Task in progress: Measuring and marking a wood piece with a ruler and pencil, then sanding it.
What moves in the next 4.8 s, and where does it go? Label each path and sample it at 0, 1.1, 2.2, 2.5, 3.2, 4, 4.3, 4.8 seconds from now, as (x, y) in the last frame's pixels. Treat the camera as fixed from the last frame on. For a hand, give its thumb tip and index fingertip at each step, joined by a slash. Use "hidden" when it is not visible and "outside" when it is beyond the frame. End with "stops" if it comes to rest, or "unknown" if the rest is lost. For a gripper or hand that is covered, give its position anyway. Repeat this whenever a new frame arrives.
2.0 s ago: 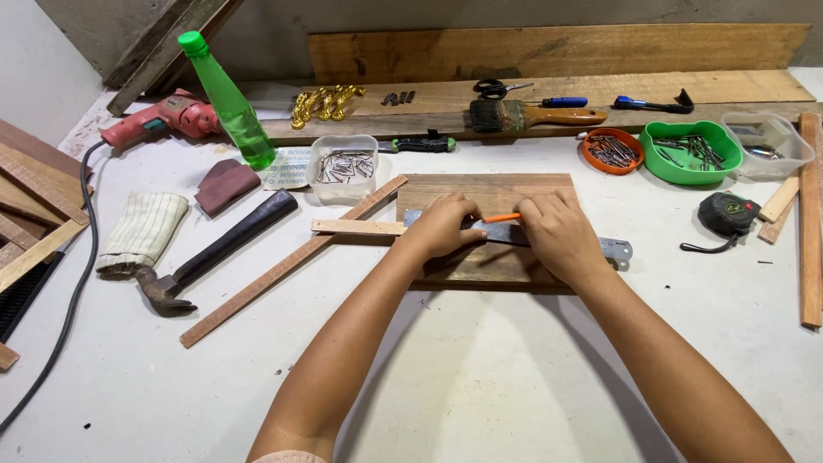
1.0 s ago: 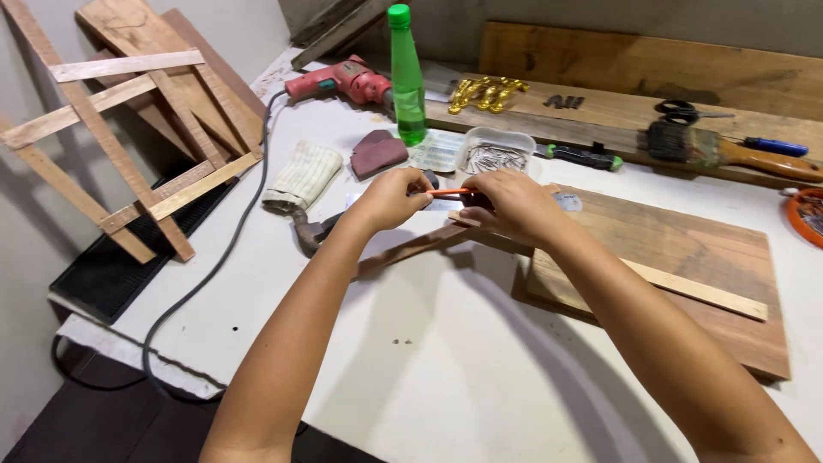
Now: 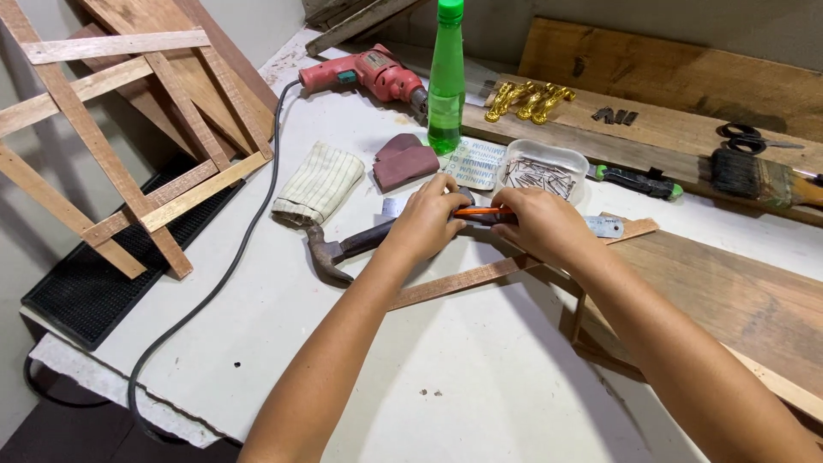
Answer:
steel ruler: (499, 219) (714, 228) (731, 248) stops
orange pencil: (480, 211) (722, 221) (732, 227) stops
long pale wood strip: (765, 376) (765, 376) (765, 376) (757, 370) (767, 303) (750, 301) (748, 305) (736, 287)
long reddish-brown wood strip: (517, 265) (517, 265) (517, 265) (517, 265) (517, 265) (527, 299) (517, 294) (506, 288)
left hand: (465, 228)/(468, 202) (681, 227)/(693, 210) (689, 284)/(685, 273) (683, 341)/(681, 322) (710, 290)/(715, 277) (616, 274)/(631, 244) (549, 269)/(542, 239) (547, 263)/(531, 245)
right hand: (494, 233)/(498, 207) (721, 243)/(733, 221) (733, 291)/(729, 280) (714, 368)/(711, 342) (769, 319)/(766, 295) (726, 299)/(724, 271) (614, 280)/(614, 260) (632, 247)/(636, 229)

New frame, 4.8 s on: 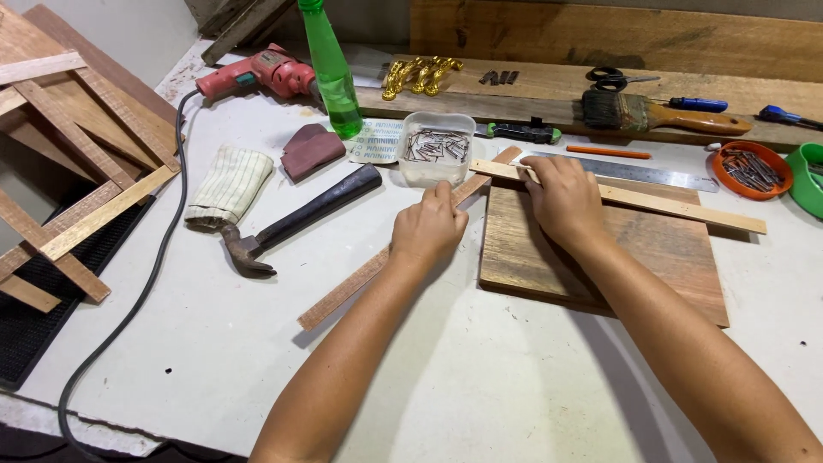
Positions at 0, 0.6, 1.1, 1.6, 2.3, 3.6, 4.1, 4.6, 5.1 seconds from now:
long pale wood strip: (612, 195) (646, 203) (663, 205) (651, 206) stops
long reddish-brown wood strip: (414, 234) (393, 253) (384, 252) stops
short pale wood strip: outside outside outside outside outside outside outside outside (808, 253)
left hand: (456, 209)/(441, 196) (439, 219)/(423, 214) (573, 223)/(574, 196) (822, 284)/outside outside outside outside outside (786, 263)/(789, 243)
right hand: (526, 180)/(527, 163) (555, 196)/(553, 187) (620, 214)/(626, 192) outside outside outside outside outside (820, 273)/(822, 244)

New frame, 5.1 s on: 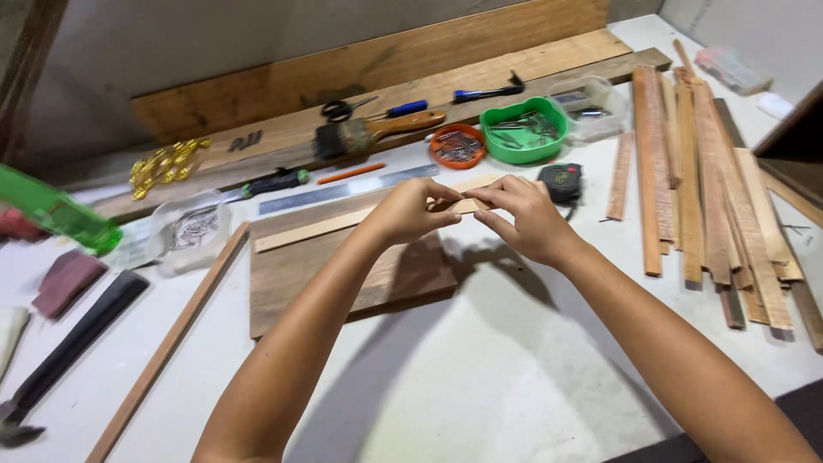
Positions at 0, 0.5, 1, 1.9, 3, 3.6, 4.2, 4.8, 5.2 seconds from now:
short pale wood strip: (467, 206) (349, 266) (339, 266) hidden hidden (246, 292) (322, 270) (336, 264) (321, 267)
folded maroon sandpaper: (68, 286) (68, 286) (68, 286) (68, 286) (28, 271) (250, 255) (324, 264) (406, 248) (328, 261)
left hand: (460, 218)/(462, 201) (329, 269)/(335, 252) (314, 268)/(318, 262) outside (13, 291)/outside (238, 274)/(221, 249) (307, 266)/(308, 259) stops
right hand: (479, 218)/(472, 195) (377, 262)/(360, 247) (374, 258)/(371, 255) (5, 278)/outside (31, 278)/outside (245, 280)/(204, 246) (332, 278)/(301, 270) (414, 265)/(388, 249) (341, 276)/(316, 262)

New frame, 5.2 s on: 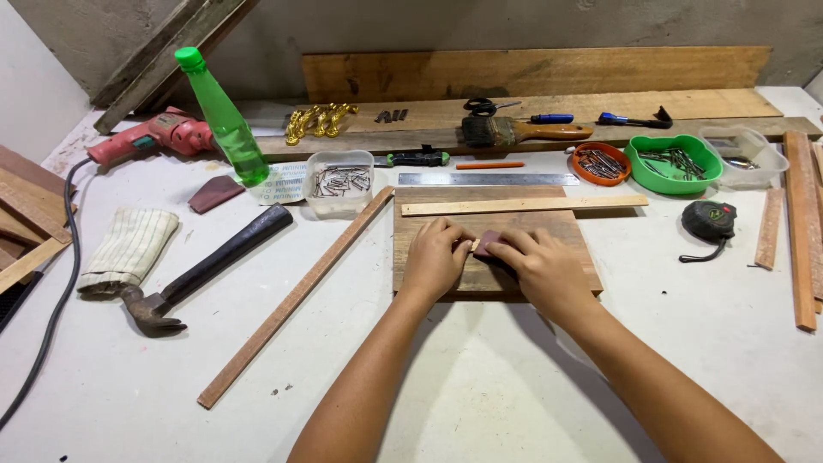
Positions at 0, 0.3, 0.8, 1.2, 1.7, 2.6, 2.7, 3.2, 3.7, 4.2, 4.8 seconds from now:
short pale wood strip: (495, 248) (506, 246) (493, 242) (515, 240) (495, 239) (493, 237) (490, 237) (498, 256) (498, 250) (511, 237) (510, 243)
folded maroon sandpaper: (490, 244) (532, 246) (484, 235) (560, 233) (450, 236) (477, 234) (507, 232) (462, 237) (543, 240) (546, 208) (493, 237)
left hand: (470, 242)/(469, 240) (461, 252)/(469, 239) (463, 249)/(463, 237) (457, 248)/(465, 236) (434, 247)/(438, 229) (433, 249)/(430, 232) (431, 252)/(431, 233) (429, 250)/(433, 235) (426, 251)/(430, 235) (482, 242)/(476, 233) (473, 248)/(473, 236)
right hand: (515, 261)/(496, 242) (554, 266)/(535, 244) (504, 249)/(489, 235) (580, 257)/(566, 234) (473, 247)/(455, 237) (494, 252)/(471, 237) (524, 250)/(503, 237) (480, 255)/(464, 239) (562, 254)/(544, 239) (560, 223)/(546, 205) (518, 255)/(496, 238)

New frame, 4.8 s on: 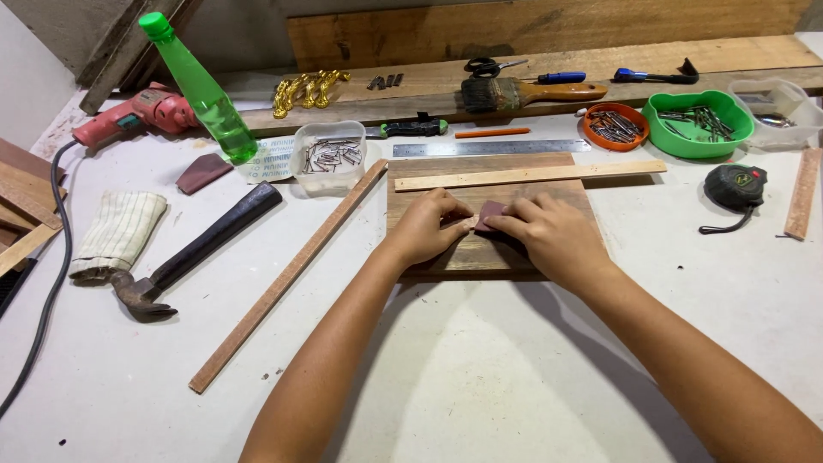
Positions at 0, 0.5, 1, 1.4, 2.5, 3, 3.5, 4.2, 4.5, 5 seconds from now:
short pale wood strip: (508, 223) (514, 225) (524, 221) (516, 223) (482, 244) stops
folded maroon sandpaper: (490, 216) (532, 202) (568, 212) (505, 217) (512, 209) (482, 202) (482, 222) (488, 200) (485, 202) (497, 187)
left hand: (470, 228)/(471, 215) (473, 236)/(474, 221) (470, 233)/(471, 219) (472, 233)/(473, 218) (498, 259)/(471, 221) (494, 264)/(458, 193) (496, 266)/(454, 195) (497, 266)/(459, 197) (496, 263)/(456, 198) (496, 266)/(472, 205)
right hand: (517, 235)/(494, 218) (555, 217)/(534, 204) (590, 229)/(573, 211) (524, 238)/(508, 221) (542, 229)/(520, 211) (504, 218)/(484, 202) (507, 240)/(486, 223) (510, 223)/(494, 204) (512, 213)/(492, 201) (519, 199)/(502, 188)

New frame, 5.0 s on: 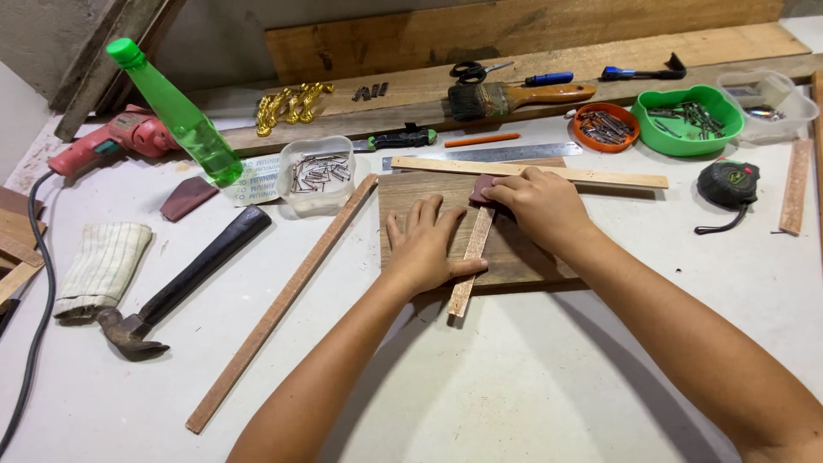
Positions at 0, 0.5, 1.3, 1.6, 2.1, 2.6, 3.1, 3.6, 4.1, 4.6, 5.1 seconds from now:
short pale wood strip: (473, 250) (488, 228) (498, 224) (494, 228) (499, 224) (460, 232) (460, 232) (460, 232) (460, 232) (460, 232) (467, 232)
folded maroon sandpaper: (485, 190) (496, 214) (538, 214) (467, 223) (538, 219) (410, 206) (151, 212) (139, 214) (151, 225) (169, 232) (169, 232)
left hand: (489, 271)/(461, 210) (455, 241)/(456, 221) (448, 233)/(449, 221) (452, 231)/(452, 220) (449, 236)/(450, 222) (416, 223)/(418, 192) (144, 218)/(141, 211) (125, 233)/(134, 228) (136, 240)/(142, 242) (268, 232)/(272, 219) (437, 236)/(437, 230)
right hand: (508, 202)/(491, 191) (525, 230)/(504, 212) (562, 228)/(542, 214) (491, 244)/(473, 229) (563, 238)/(543, 221) (440, 210)/(415, 198) (165, 212)/(156, 200) (160, 214)/(139, 214) (174, 230)/(148, 217) (319, 212)/(299, 201) (476, 242)/(465, 225)

